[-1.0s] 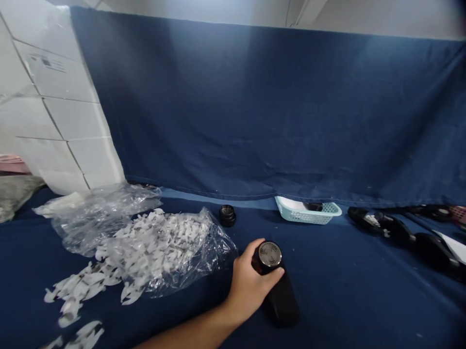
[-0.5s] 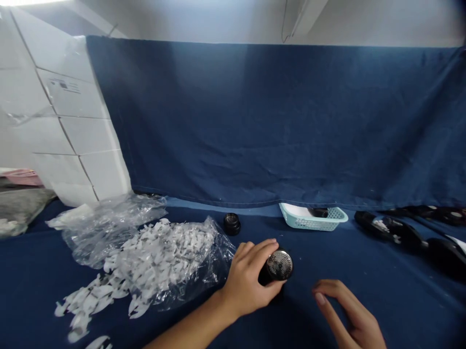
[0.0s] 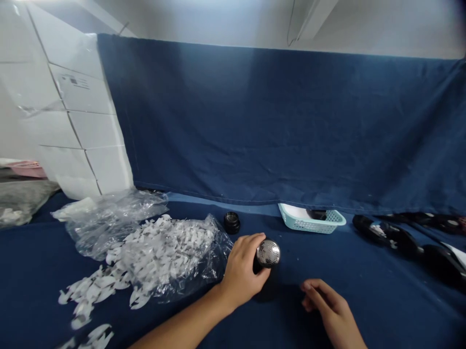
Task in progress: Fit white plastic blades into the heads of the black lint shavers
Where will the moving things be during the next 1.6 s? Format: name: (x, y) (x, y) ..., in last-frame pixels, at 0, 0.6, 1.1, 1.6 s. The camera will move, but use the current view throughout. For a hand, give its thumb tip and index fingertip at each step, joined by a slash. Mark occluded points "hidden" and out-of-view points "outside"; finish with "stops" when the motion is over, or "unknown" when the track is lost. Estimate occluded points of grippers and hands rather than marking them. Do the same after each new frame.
black lint shaver with metal mesh head: (267, 266) (266, 265) (236, 225) (237, 230)
left hand: (264, 263)/(267, 237) (264, 255)/(255, 224) (236, 214)/(241, 218) (251, 222)/(250, 219)

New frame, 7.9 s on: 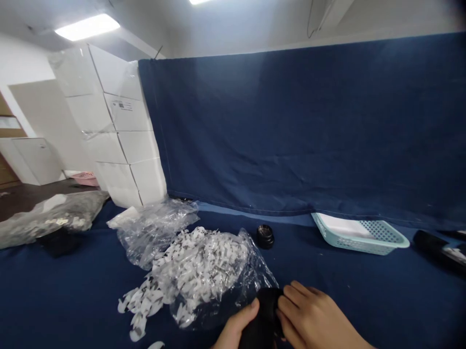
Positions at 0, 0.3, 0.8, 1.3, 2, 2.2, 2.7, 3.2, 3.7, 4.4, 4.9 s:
black lint shaver body: (262, 325) (264, 317) (285, 316) (278, 317) (276, 316) (277, 316) stops
left hand: (265, 307)/(276, 309) (257, 279)/(281, 310) (273, 277)/(302, 302) (268, 284)/(295, 318) (266, 282)/(293, 310) (267, 283)/(296, 317) (267, 285)/(295, 314) (269, 285)/(298, 322) (268, 283)/(295, 315) (268, 284)/(293, 316) (264, 281)/(299, 307)
right hand: (288, 310)/(286, 324) (290, 287)/(282, 295) (304, 277)/(302, 291) (296, 282)/(297, 297) (299, 286)/(296, 298) (298, 286)/(296, 298) (298, 287)/(297, 299) (297, 285)/(297, 297) (301, 287)/(296, 296) (298, 285)/(300, 300) (290, 273)/(295, 286)

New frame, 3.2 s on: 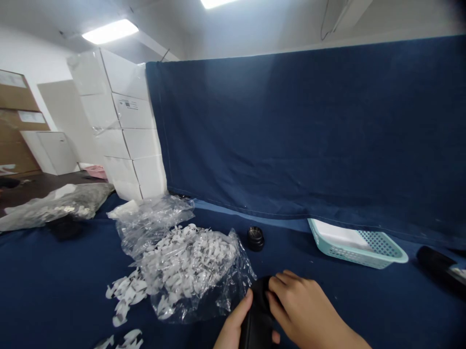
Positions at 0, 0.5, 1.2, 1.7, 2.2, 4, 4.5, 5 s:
black lint shaver body: (258, 320) (257, 320) (257, 322) (259, 323) (255, 317) outside outside outside
round black cap with metal mesh: (255, 236) (255, 236) (255, 236) (255, 236) (253, 237) (344, 326) (363, 326) (363, 323)
left hand: (249, 287)/(273, 329) (249, 286)/(271, 321) (249, 286)/(269, 321) (245, 283)/(276, 313) (236, 279)/(264, 305) outside/(319, 333) outside/(316, 340) (261, 318)/(257, 317)
right hand: (275, 290)/(273, 302) (279, 293)/(273, 302) (276, 291)/(276, 307) (268, 277)/(272, 292) (250, 234)/(250, 224) outside/(348, 316) (363, 339)/(363, 315) (365, 315)/(359, 311)

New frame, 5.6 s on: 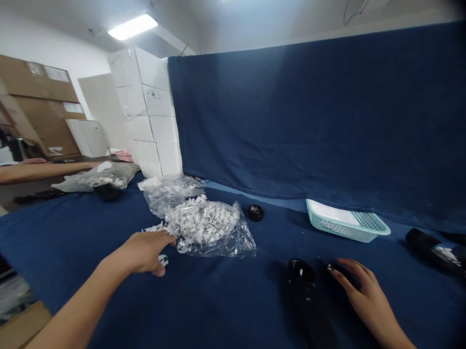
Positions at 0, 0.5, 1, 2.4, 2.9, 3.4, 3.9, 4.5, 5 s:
black lint shaver body: (309, 301) (309, 301) (309, 301) (297, 291) (298, 294) stops
white plastic blade: (162, 261) (210, 265) (281, 270) (292, 255) (299, 258) (298, 259) (297, 253) (298, 256) (297, 261)
left hand: (160, 269)/(175, 249) (182, 260)/(187, 243) (285, 288)/(288, 263) (294, 272)/(296, 257) (300, 271)/(306, 262) (298, 256)/(306, 263) (296, 248)/(294, 254) (296, 250)/(296, 257) (292, 253)/(295, 262)
right hand: (336, 270)/(335, 261) (337, 270)/(337, 261) (336, 284)/(330, 270) (308, 291)/(303, 271) (310, 291)/(304, 273) stops

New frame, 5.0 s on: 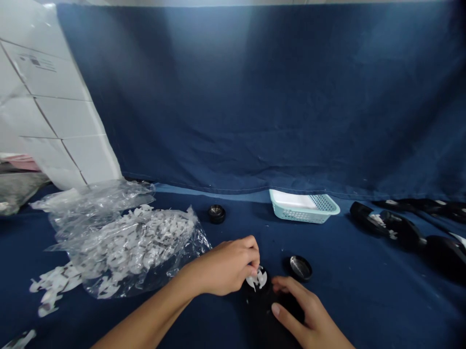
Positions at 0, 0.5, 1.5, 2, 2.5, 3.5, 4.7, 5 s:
black lint shaver body: (267, 310) (266, 311) (269, 317) (269, 317) (270, 319) (269, 320) (269, 316) (268, 314)
left hand: (252, 268)/(254, 280) (253, 267)/(254, 278) (253, 270)/(264, 281) (251, 272)/(261, 288) (247, 271)/(266, 285) (255, 272)/(260, 280) (252, 271)/(262, 284) (246, 274)/(251, 292)

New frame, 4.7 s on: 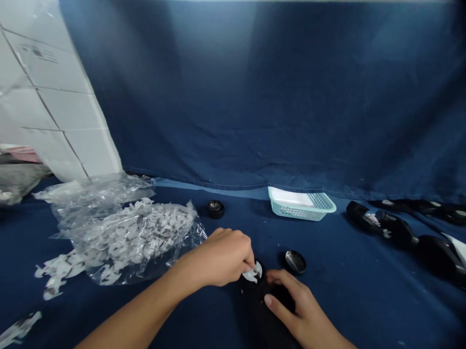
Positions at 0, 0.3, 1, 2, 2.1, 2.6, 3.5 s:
black lint shaver body: (262, 304) (262, 303) (262, 304) (267, 308) (266, 309) (255, 314) (264, 323)
round black cap with metal mesh: (294, 262) (294, 262) (294, 262) (289, 265) (288, 266) stops
white plastic blade: (253, 271) (253, 272) (253, 273) (251, 272) (250, 272) (261, 272) (266, 287)
left hand: (248, 263)/(257, 275) (241, 265)/(246, 282) (246, 267)/(253, 281) (253, 308)/(268, 261) (250, 304)/(269, 263) (266, 308)/(273, 254) (259, 303)/(264, 265)
right hand: (268, 297)/(263, 279) (269, 297)/(263, 281) (268, 298)/(263, 281) (282, 275)/(281, 248) (284, 275)/(279, 250) (287, 272)/(279, 261) (283, 318)/(267, 302)

